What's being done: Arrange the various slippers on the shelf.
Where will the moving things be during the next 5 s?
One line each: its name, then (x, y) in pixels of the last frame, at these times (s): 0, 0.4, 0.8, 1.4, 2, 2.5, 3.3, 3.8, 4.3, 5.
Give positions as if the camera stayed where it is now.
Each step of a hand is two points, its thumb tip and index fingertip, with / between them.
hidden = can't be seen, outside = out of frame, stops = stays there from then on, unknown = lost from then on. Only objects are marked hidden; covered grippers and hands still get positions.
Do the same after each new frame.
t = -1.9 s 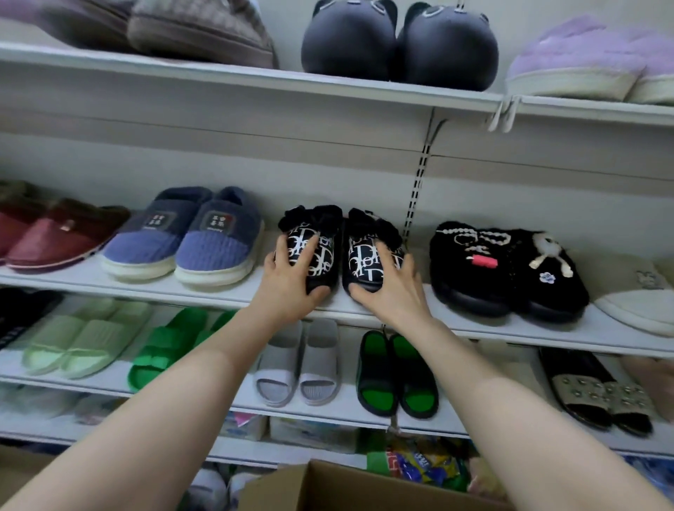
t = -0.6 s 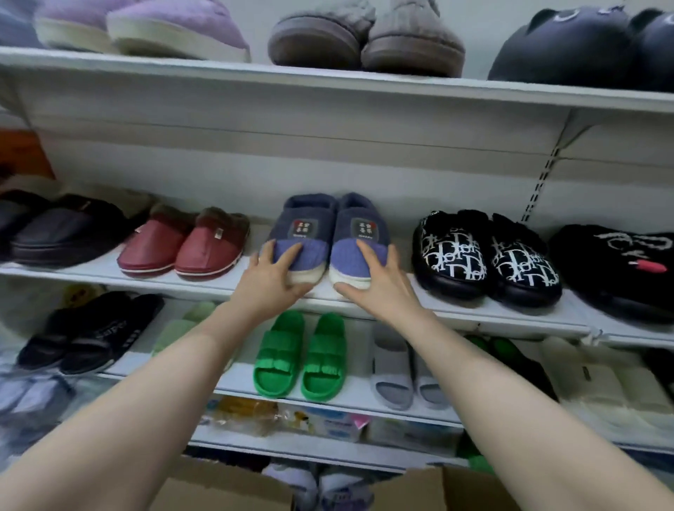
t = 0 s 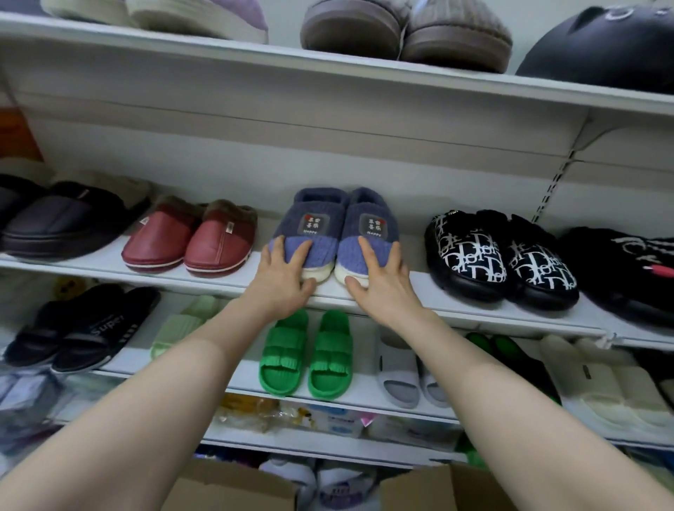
blue plush slipper: (368, 237) (380, 243) stops
dark brown fur-lined slipper: (16, 195) (16, 195) (16, 195) (16, 195) (16, 195) (16, 195) (34, 205) (48, 204) stops
dark brown fur-lined slipper: (76, 216) (76, 216) (76, 216) (76, 216) (76, 216) (76, 216) (61, 203) (59, 221) stops
left hand: (316, 276)/(303, 239) (261, 265)/(265, 248) (166, 271)/(155, 225) (149, 261)/(150, 213) (159, 253)/(166, 213) (50, 229)/(60, 199) outside outside (36, 365)/(31, 325) (49, 348)/(49, 319)
right hand: (349, 276)/(364, 236) (315, 264)/(314, 225) (183, 273)/(205, 234) (182, 262)/(200, 230) (189, 251)/(208, 229) (97, 238)/(105, 205) (8, 235)/(46, 192) (0, 327)/(1, 292) (42, 370)/(72, 325) (56, 360)/(78, 322)

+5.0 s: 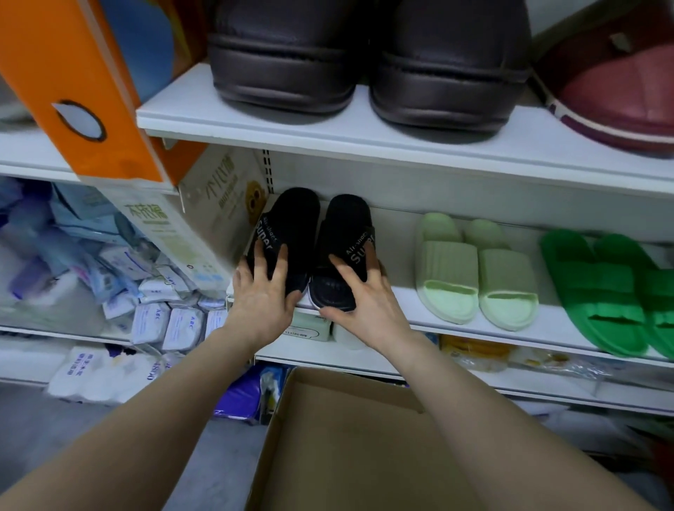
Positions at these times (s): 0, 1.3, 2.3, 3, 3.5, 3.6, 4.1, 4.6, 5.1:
black Super slide: (284, 242) (326, 248) hidden hidden hidden hidden hidden hidden hidden
pale green slide: (504, 276) (481, 271) (476, 274) (476, 274) (476, 274) (476, 274) (476, 274) (476, 274) hidden
bright green slide: (590, 293) (590, 293) (599, 284) (587, 278) (575, 282) stops
bright green slide: (645, 290) (645, 290) (657, 296) (626, 287) stops
left hand: (295, 288)/(278, 247) (472, 310)/(453, 247) (661, 345)/(636, 273) (667, 330)/(606, 268) outside outside outside outside outside
right hand: (321, 307)/(332, 253) (480, 293)/(486, 253) (673, 317)/outside (638, 314)/(645, 268) outside outside outside outside outside

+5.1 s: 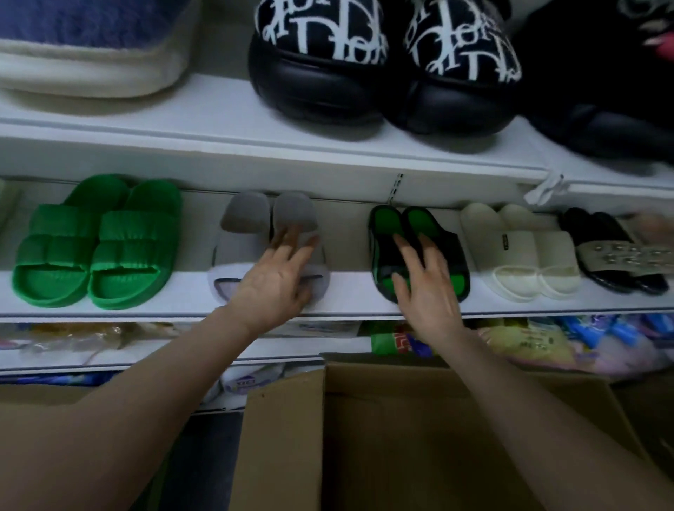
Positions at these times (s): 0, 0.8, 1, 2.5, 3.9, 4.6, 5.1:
cream slide: (548, 251) (548, 251) (548, 251) (531, 255) (519, 257) stops
black sandal with pearl strap: (635, 253) (635, 253) (635, 253) (635, 253) (618, 257) (611, 259) (611, 259)
left hand: (314, 284)/(316, 233) (402, 279)/(400, 233) (390, 272)/(395, 231) (510, 273)/(522, 231) (619, 275)/(616, 238) outside outside
right hand: (398, 272)/(401, 236) (429, 270)/(436, 234) (427, 270)/(434, 235) (537, 270)/(536, 237) (640, 276)/(638, 248) outside outside

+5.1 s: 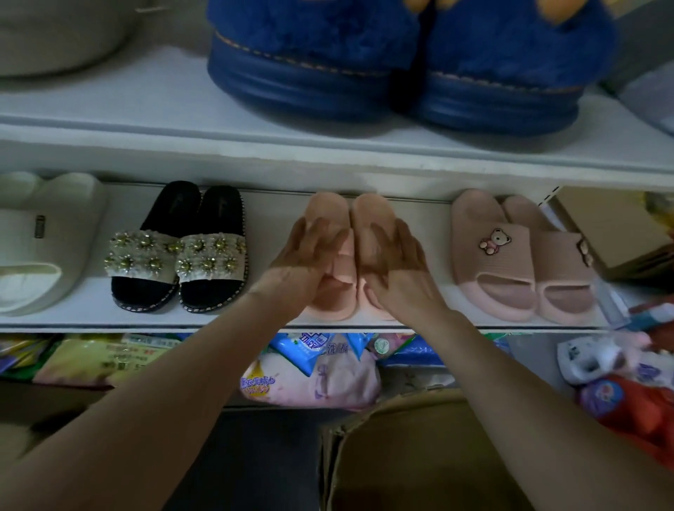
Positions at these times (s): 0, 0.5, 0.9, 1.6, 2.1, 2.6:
pink double-strap slide: (329, 255) (320, 252) (311, 251) stops
left hand: (336, 278)/(330, 245) (338, 279)/(333, 231) (402, 274)/(382, 217) (509, 276)/(521, 232) (494, 278)/(518, 235) (495, 280)/(518, 235)
right hand: (370, 271)/(377, 229) (362, 270)/(370, 221) (475, 279)/(482, 242) (540, 281)/(556, 238) (539, 280)/(546, 236) (557, 286)/(554, 258)

